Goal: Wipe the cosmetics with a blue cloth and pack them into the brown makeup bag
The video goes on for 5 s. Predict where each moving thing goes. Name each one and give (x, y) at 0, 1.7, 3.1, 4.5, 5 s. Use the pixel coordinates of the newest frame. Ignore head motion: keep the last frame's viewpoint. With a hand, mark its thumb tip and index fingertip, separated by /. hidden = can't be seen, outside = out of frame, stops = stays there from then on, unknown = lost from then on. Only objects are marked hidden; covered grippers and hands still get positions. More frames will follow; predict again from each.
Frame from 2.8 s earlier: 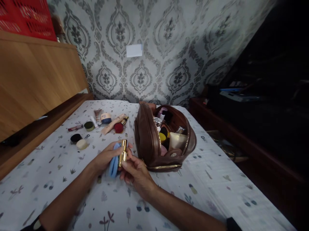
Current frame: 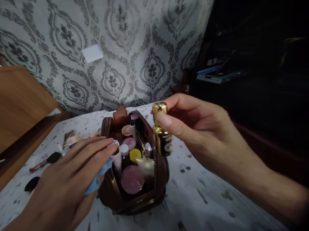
blue cloth: (99, 178) (101, 178) (90, 139) outside outside
small dark bottle with gold cap: (97, 141) (97, 141) (94, 134) (83, 220) (82, 214)
left hand: (97, 172)/(119, 149) (99, 176)/(113, 155) (94, 139)/(93, 137) (76, 196)/(79, 209) (67, 202)/(80, 201)

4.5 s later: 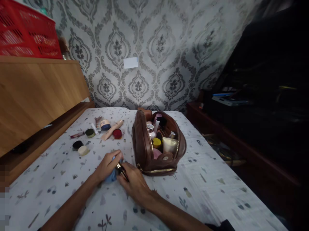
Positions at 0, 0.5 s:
right hand: (120, 177)/(118, 174) (117, 170)/(121, 167)

